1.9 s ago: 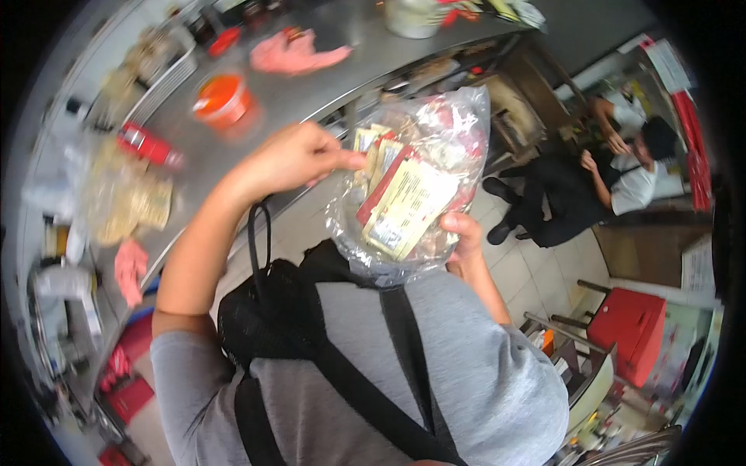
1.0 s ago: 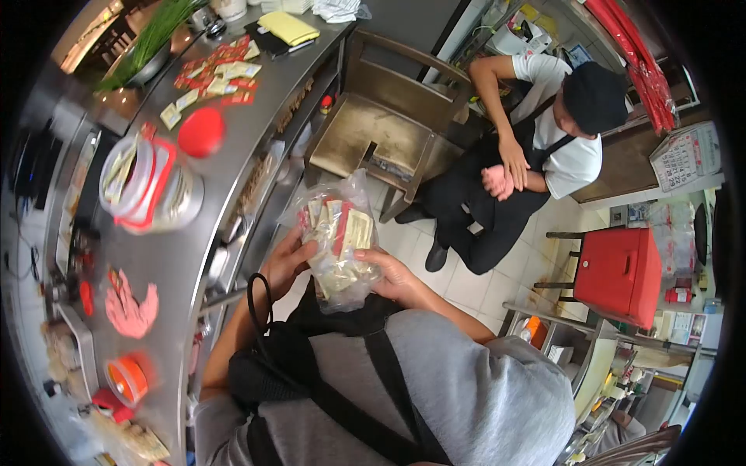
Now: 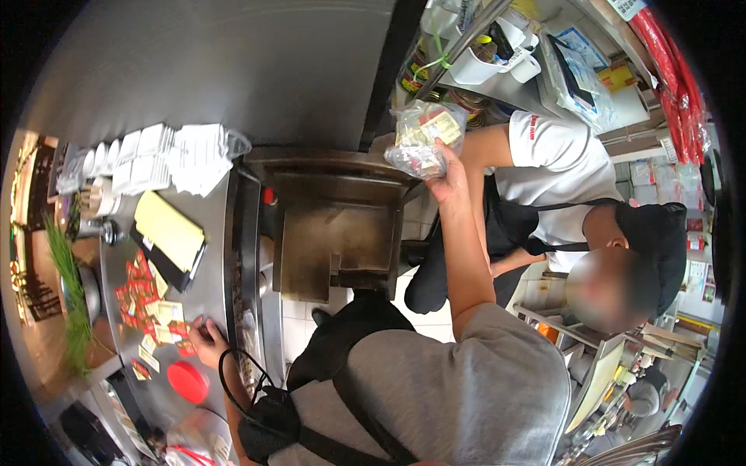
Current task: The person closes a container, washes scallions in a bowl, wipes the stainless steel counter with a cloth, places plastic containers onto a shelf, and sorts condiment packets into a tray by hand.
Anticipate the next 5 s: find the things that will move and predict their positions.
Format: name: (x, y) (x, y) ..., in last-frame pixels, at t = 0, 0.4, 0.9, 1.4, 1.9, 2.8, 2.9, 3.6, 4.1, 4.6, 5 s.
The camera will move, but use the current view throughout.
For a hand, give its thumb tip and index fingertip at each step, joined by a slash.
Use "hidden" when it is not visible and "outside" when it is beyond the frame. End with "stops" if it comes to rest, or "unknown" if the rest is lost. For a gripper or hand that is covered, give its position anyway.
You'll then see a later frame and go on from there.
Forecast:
clear plastic bag of condiment packets: (424, 140) (476, 140) (488, 118) (541, 127) hidden hidden hidden hidden hidden hidden hidden
clear plastic jar with red handle: (198, 443) (198, 443) (198, 443) (198, 443) (198, 443) (198, 443) (198, 443) (198, 443) (198, 443) (203, 439) (227, 437)
round red lid: (188, 382) (188, 382) (188, 382) (188, 382) (188, 382) (188, 382) (188, 382) (186, 444) outside outside (202, 458)
left hand: (210, 322)/(201, 319) (201, 322)/(198, 321) (196, 323)/(189, 320) (192, 326)/(185, 324) (190, 329)/(182, 327) outside outside outside outside outside/(168, 462) outside
right hand: (438, 140)/(432, 133) (481, 140)/(479, 135) (486, 116)/(499, 120) (537, 115)/(534, 111) (500, 102)/(502, 102) (262, 315)/(277, 314) (228, 384)/(236, 384) (206, 392)/(177, 384) outside (204, 455)/(174, 437) (224, 456)/(203, 441)

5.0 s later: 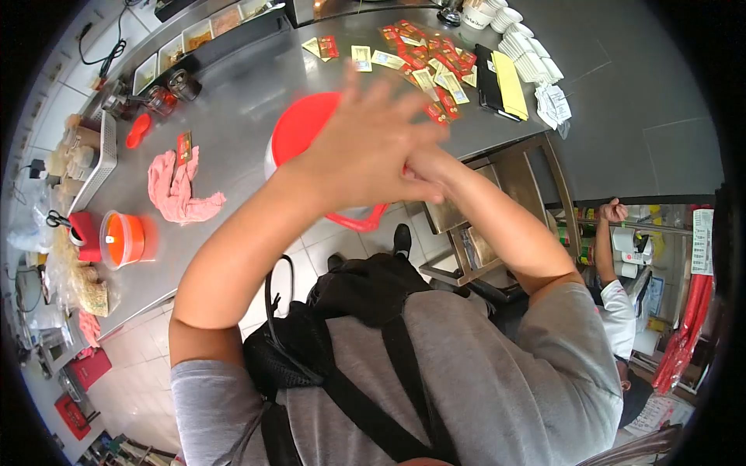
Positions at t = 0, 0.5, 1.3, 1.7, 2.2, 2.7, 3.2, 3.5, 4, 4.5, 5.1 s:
clear plastic jar with red handle: (326, 175) (434, 219) (519, 231) (522, 241) hidden hidden hidden hidden hidden hidden hidden
round red lid: (312, 134) (463, 237) (538, 229) (536, 245) hidden hidden hidden hidden hidden hidden hidden
left hand: (429, 197)/(433, 139) (462, 286)/(506, 256) (524, 188)/(543, 192) (375, 101)/(385, 90) (359, 25)/outside outside outside outside outside outside outside
right hand: (395, 168)/(372, 134) (487, 245)/(467, 204) (536, 254)/(531, 241) (526, 242)/(513, 246) (438, 9)/outside outside outside outside outside outside outside

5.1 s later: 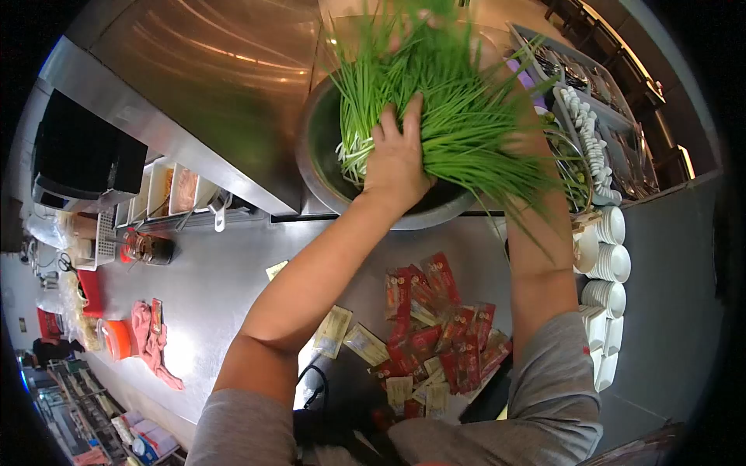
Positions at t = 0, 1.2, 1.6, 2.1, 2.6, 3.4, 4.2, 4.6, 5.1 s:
bunch of scallions: (437, 111) (373, 188) (361, 184) (351, 177) (366, 183) (380, 189) (360, 205) stops
left hand: (433, 177)/(412, 95) (382, 105)/(399, 98) (311, 133)/(362, 97) (340, 121)/(353, 108) (370, 137)/(344, 93) (368, 114)/(360, 84) (150, 377)/(149, 355) (170, 413)/(166, 400) (157, 356)/(151, 347)
right hand: outside/(376, 19) (447, 195)/(397, 132) (445, 206)/(416, 139) (399, 209)/(382, 160) (491, 224)/(453, 156) (484, 167)/(455, 146) (538, 420)/(550, 396) (368, 456)/(363, 438) (186, 441)/(177, 430)

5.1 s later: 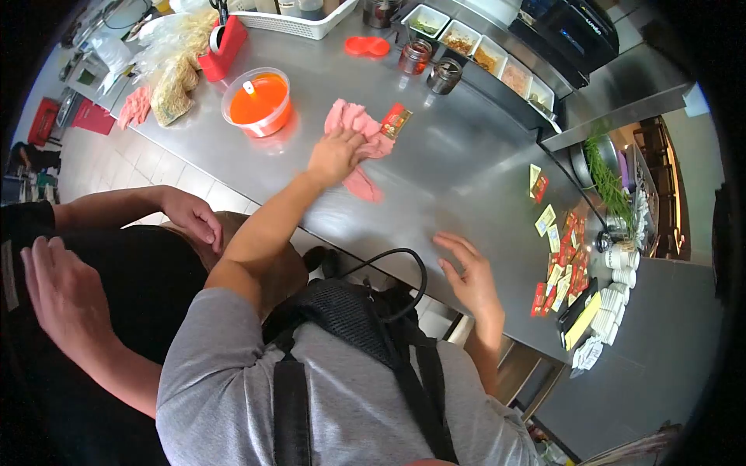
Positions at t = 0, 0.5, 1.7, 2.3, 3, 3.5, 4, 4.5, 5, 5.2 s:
pink cloth: (356, 140) (356, 159) (301, 128) (197, 110) (197, 110) (197, 110) (197, 110) (197, 110) (329, 139) (365, 165)
pink cloth: (135, 106) (135, 106) (135, 106) (147, 94) (96, 137) (87, 171) (84, 152) (124, 114) (184, 95) (243, 83)
plastic tub of orange sauce: (259, 103) (259, 103) (262, 104) (191, 63) outside outside stops
left hand: (363, 155)/(363, 142) (340, 183)/(352, 165) (133, 73)/(137, 69) (135, 98)/(137, 91) (82, 132)/(81, 126) (75, 150)/(77, 151) (70, 143)/(71, 133) (89, 104)/(93, 92) (123, 79)/(125, 62) (160, 70)/(170, 47)
right hand: (442, 260)/(441, 241) (390, 170)/(387, 156) (285, 118)/(280, 119) (191, 73)/(197, 76) outside outside (117, 1)/outside (87, 100)/(92, 96) (312, 134)/(324, 129) (374, 180)/(377, 180)

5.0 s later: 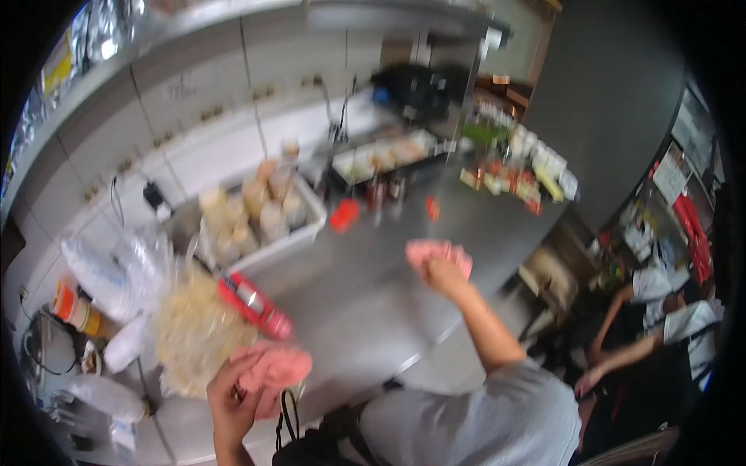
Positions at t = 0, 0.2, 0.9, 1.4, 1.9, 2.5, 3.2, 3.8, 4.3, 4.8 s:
pink cloth: (272, 370) (317, 309) (342, 297) stops
clear round plastic lid: hidden hidden hidden hidden hidden outside outside (476, 2) outside outside
plastic-wrapped foil tray: hidden outside outside outside outside (468, 2) outside outside outside outside
left hand: (260, 382)/(255, 357) (330, 320)/(334, 286) (409, 7)/(421, 3) outside outside outside outside (467, 3)/outside (466, 2)/(465, 0) outside
right hand: (427, 268)/(424, 262) (447, 264)/(445, 264) outside outside outside (472, 12)/outside outside outside outside (523, 0)/outside

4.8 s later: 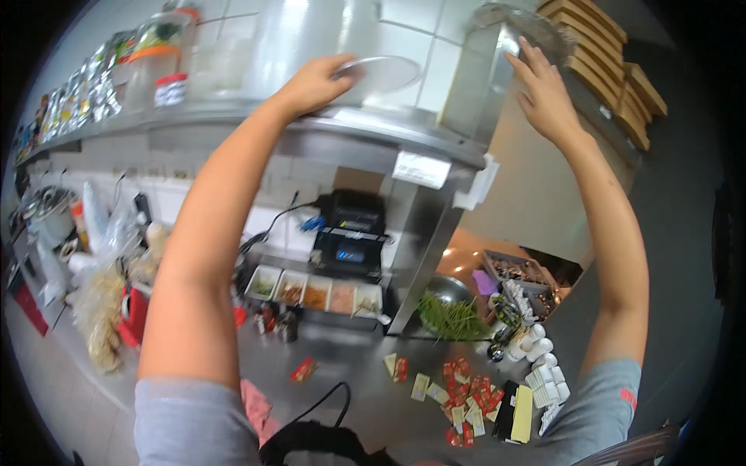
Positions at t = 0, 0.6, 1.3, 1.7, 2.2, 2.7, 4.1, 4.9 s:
clear round plastic lid: (379, 75) (151, 439) (92, 430) hidden (43, 238) (84, 200) (60, 202) hidden
left hand: (341, 79)/(359, 68) (153, 459)/(150, 446) (81, 429)/(80, 424) unknown
right hand: (528, 90)/(509, 53) (297, 403)/(296, 409) (85, 412)/(77, 398) (54, 344)/(52, 334) (53, 302)/(64, 285) (60, 304)/(69, 300) (60, 288)/(67, 276) (152, 406)/(161, 406)

